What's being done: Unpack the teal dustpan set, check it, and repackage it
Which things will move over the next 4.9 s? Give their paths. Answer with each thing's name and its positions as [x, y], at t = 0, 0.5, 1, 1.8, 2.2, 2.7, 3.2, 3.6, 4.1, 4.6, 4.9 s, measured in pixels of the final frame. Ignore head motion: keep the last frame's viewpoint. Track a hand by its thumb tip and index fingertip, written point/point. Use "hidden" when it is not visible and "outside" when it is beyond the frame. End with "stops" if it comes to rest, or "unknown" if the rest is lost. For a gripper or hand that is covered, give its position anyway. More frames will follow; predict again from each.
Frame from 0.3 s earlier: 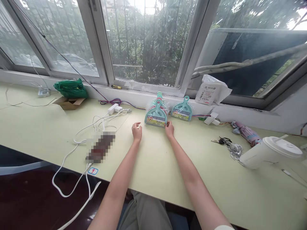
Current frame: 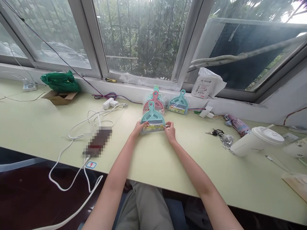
teal dustpan: [153, 120] [157, 122] [163, 127] [162, 130] [158, 129] [165, 140] [162, 137] [149, 131] [154, 133] [172, 142] [170, 142]
teal hand brush with blue bristles: [153, 118] [156, 121] [162, 126] [160, 128] [157, 128] [165, 138] [166, 137] [174, 143] [174, 140] [171, 141] [170, 142]
yellow paper label card: [153, 127] [159, 128] [165, 130] [164, 131] [197, 136] stops
clear plastic packaging bag: [153, 121] [156, 126] [155, 129] [111, 114] stops
left hand: [149, 122]/[148, 121] [152, 124]/[148, 119] [149, 124]/[148, 126] [154, 126]/[156, 126] [149, 121]/[153, 124] [162, 128]/[165, 132] [161, 128]/[163, 124] [138, 126]/[138, 127] [145, 128]/[145, 131] [160, 137]/[164, 135] [159, 139]/[162, 140]
right hand: [163, 126]/[164, 124] [164, 131]/[163, 132] [168, 132]/[171, 130] [166, 135]/[168, 134] [178, 129]/[172, 133] [167, 131]/[168, 134] [170, 128]/[170, 132] [174, 134]/[177, 137] [174, 134]/[175, 134] [166, 137]/[167, 137] [164, 138]/[164, 138]

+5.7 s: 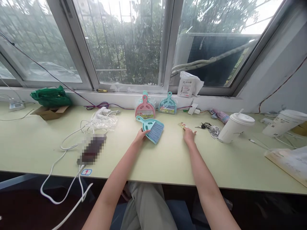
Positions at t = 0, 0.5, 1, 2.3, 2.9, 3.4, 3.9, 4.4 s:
teal dustpan: [152, 129] [148, 126] [148, 127] [138, 124] [137, 125] [140, 124] [151, 128] [151, 125]
teal hand brush with blue bristles: [151, 128] [147, 124] [147, 126] [137, 123] [136, 124] [139, 124] [149, 127] [149, 124]
yellow paper label card: [184, 127] [168, 129] [150, 141] [155, 139] [158, 135] [159, 134] [161, 126] [156, 127]
left hand: [151, 130]/[148, 127] [146, 128]/[143, 125] [148, 129]/[145, 125] [139, 127]/[135, 122] [138, 128]/[133, 125] [139, 126]/[135, 124] [151, 128]/[147, 125] [153, 131]/[149, 124]
right hand: [186, 133]/[181, 128] [170, 133]/[165, 132] [164, 132]/[163, 127] [163, 134]/[160, 132] [164, 136]/[159, 132] [162, 137]/[159, 134] [162, 126]/[161, 123] [158, 128]/[161, 122]

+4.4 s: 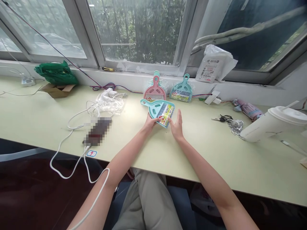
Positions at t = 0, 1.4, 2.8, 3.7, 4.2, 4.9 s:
teal dustpan: [161, 112] [170, 114] [163, 116] [167, 109] [170, 107] [172, 104]
teal hand brush with blue bristles: [158, 111] [168, 113] [161, 115] [166, 106] [169, 104] [171, 101]
yellow paper label card: [166, 114] [175, 116] [167, 118] [171, 113] [174, 114] [174, 113]
clear plastic packaging bag: [110, 102] [128, 112] [141, 106] [159, 103] [164, 98] [170, 94]
left hand: [162, 119]/[158, 111] [137, 115]/[141, 112] [147, 112]/[138, 98] [161, 115]/[163, 112] [167, 116]/[167, 112] [166, 116]/[163, 110]
right hand: [169, 117]/[173, 110] [177, 119]/[178, 115] [170, 121]/[170, 118] [172, 118]/[174, 114] [174, 116]/[177, 112] [180, 112]/[178, 109]

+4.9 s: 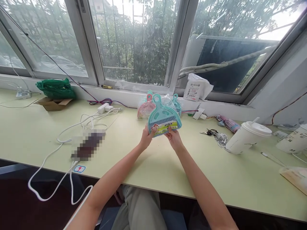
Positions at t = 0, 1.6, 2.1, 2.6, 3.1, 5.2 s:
teal dustpan: [163, 119] [153, 121] [148, 128] [148, 129] [149, 130] [163, 122]
teal hand brush with blue bristles: [162, 116] [153, 118] [148, 126] [148, 127] [149, 128] [164, 119]
yellow paper label card: [165, 127] [154, 125] [149, 131] [148, 132] [149, 133] [162, 128]
clear plastic packaging bag: [161, 111] [153, 119] [148, 127] [148, 128] [149, 130] [163, 123]
left hand: [158, 130]/[155, 124] [147, 125]/[146, 123] [143, 128]/[143, 127] [142, 128]/[144, 128] [144, 137]/[141, 125] [154, 130]/[152, 121]
right hand: [170, 126]/[168, 123] [169, 131]/[165, 131] [162, 134]/[160, 136] [162, 135]/[158, 133] [162, 135]/[160, 137] [170, 129]/[174, 124]

